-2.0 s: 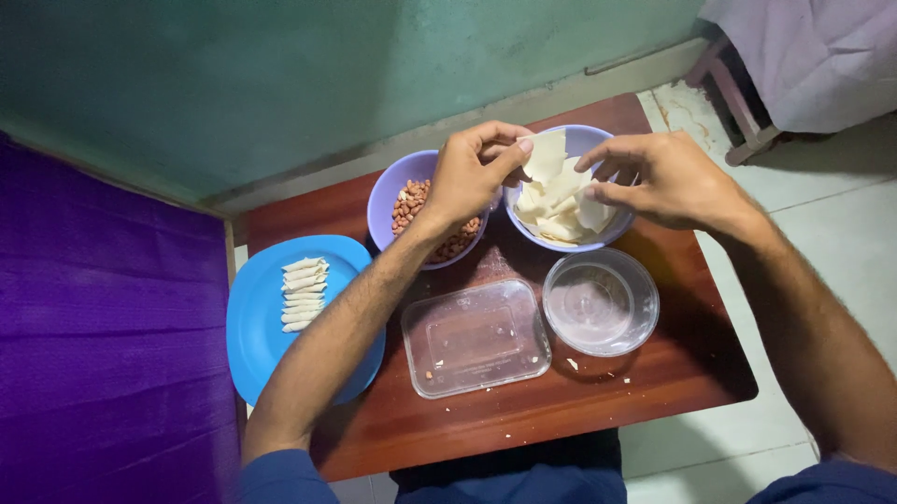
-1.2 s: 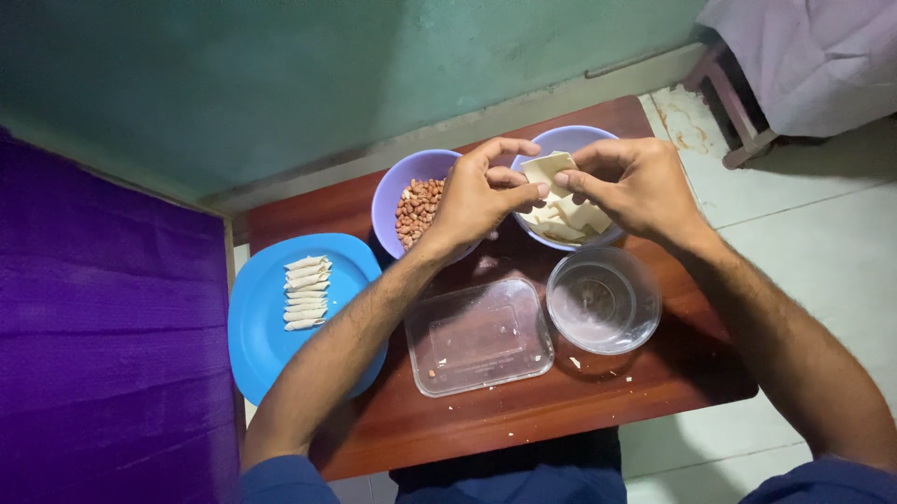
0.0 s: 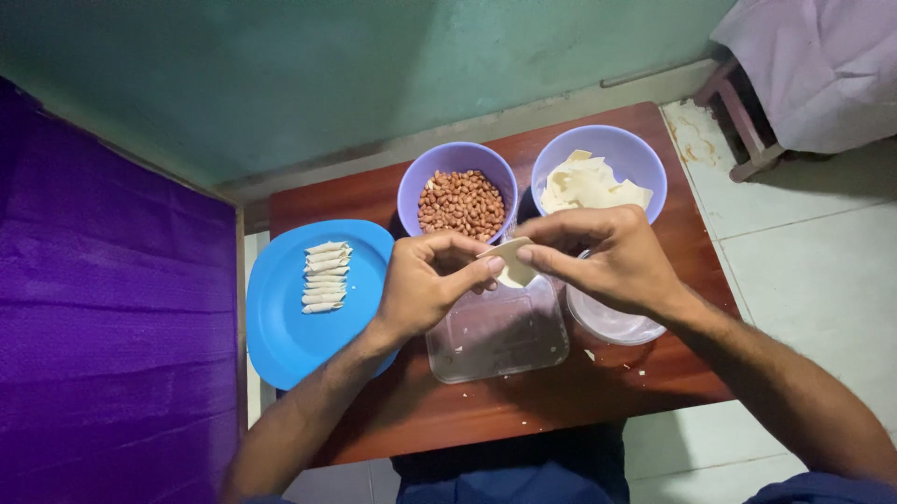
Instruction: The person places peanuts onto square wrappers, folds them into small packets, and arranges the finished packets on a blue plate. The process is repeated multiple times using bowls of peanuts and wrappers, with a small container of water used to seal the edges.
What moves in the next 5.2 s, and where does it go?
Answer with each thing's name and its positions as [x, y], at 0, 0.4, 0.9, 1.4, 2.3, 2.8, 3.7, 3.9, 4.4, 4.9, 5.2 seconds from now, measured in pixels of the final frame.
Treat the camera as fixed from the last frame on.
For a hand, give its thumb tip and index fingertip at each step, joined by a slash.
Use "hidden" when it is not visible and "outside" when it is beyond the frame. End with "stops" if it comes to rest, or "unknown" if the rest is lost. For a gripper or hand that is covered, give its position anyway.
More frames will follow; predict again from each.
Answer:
square dough wrapper: [510, 262] [490, 287] [465, 328] [475, 343] [478, 337] [477, 339] [480, 335] [488, 330] stops
left hand: [501, 262]/[498, 249] [479, 290]/[476, 279] [451, 332]/[450, 344] [462, 347]/[459, 360] [466, 345]/[462, 357] [472, 342]/[469, 345] [477, 346]/[471, 363] [456, 337]/[452, 347] [489, 373]/[469, 334] [449, 349]/[451, 350] [454, 350]/[450, 357]
right hand: [524, 249]/[515, 236] [501, 276]/[493, 264] [478, 316]/[469, 311] [480, 325]/[476, 325] [492, 298]/[484, 326] [480, 320]/[476, 321] [484, 325]/[480, 322] [486, 322]/[481, 316] [517, 355]/[493, 334] [534, 351]/[510, 325] [530, 342]/[512, 315]

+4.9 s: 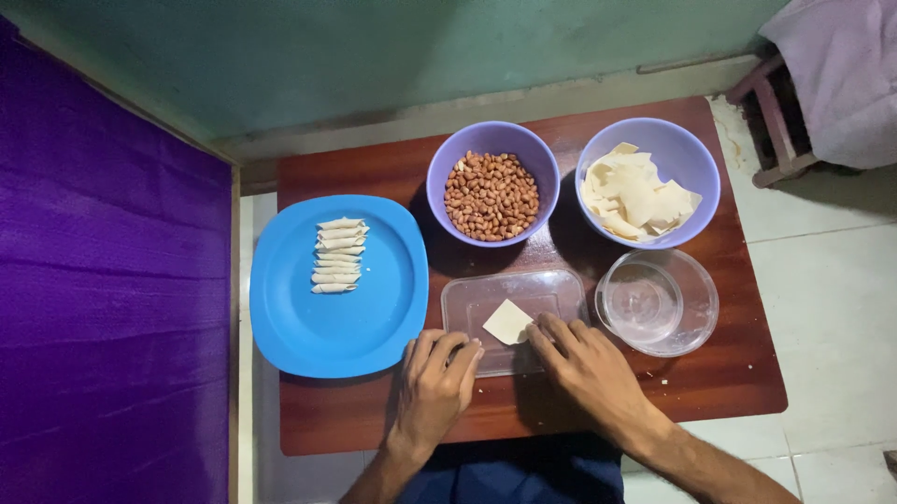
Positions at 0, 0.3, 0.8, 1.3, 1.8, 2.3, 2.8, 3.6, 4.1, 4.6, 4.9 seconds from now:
peanut: hidden hidden hidden hidden hidden hidden hidden [545, 197] [536, 304] [516, 342] [515, 348]
left hand: [474, 347]/[477, 348] [479, 348]/[475, 355] [495, 344]/[475, 347] [466, 207]/[452, 200] [464, 198]/[467, 191] [477, 210]/[475, 200] [477, 187]/[490, 168] [505, 205]/[519, 182] [495, 273]/[497, 265] [508, 358]/[507, 348] [512, 356]/[510, 353]
right hand: [556, 351]/[534, 323] [555, 343]/[541, 314] [536, 220]/[533, 216] [502, 207]/[507, 205] [517, 191]/[523, 189] [515, 199]/[526, 195] [509, 185]/[506, 180] [547, 209]/[541, 196] [541, 312]/[534, 299] [537, 352]/[521, 339] [534, 362]/[521, 348]

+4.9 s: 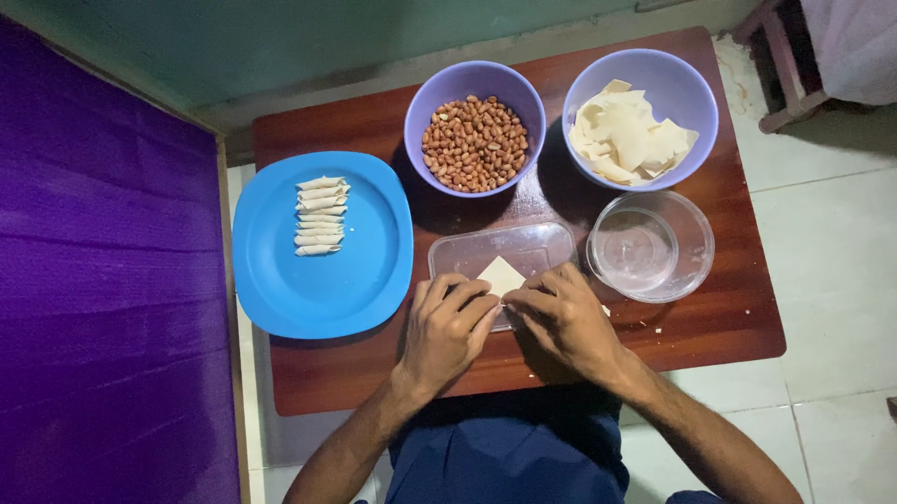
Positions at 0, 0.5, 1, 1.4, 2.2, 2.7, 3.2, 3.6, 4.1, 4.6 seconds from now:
right hand: [523, 314]/[509, 300] [519, 315]/[505, 301] [518, 308]/[506, 301] [516, 310]/[508, 301] [516, 310]/[508, 299] [510, 307]/[506, 292] stops

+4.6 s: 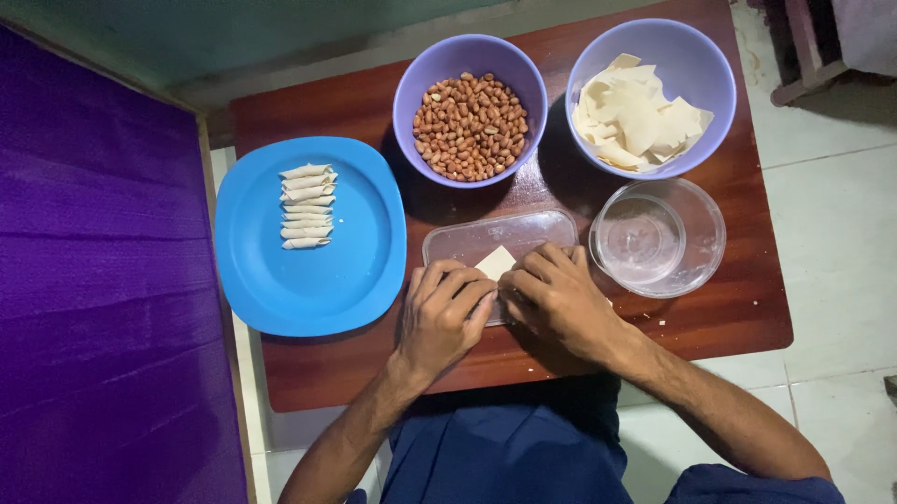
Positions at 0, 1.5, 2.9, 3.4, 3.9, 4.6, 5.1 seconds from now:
left hand: [492, 289]/[493, 291] [494, 285]/[491, 284] [496, 274]/[493, 271] [496, 270]/[493, 268] [492, 271]/[492, 269] [489, 268]/[488, 264] [490, 267]/[486, 263]
right hand: [509, 299]/[507, 286] [514, 296]/[506, 280] [514, 284]/[506, 274] [512, 277]/[502, 268] stops

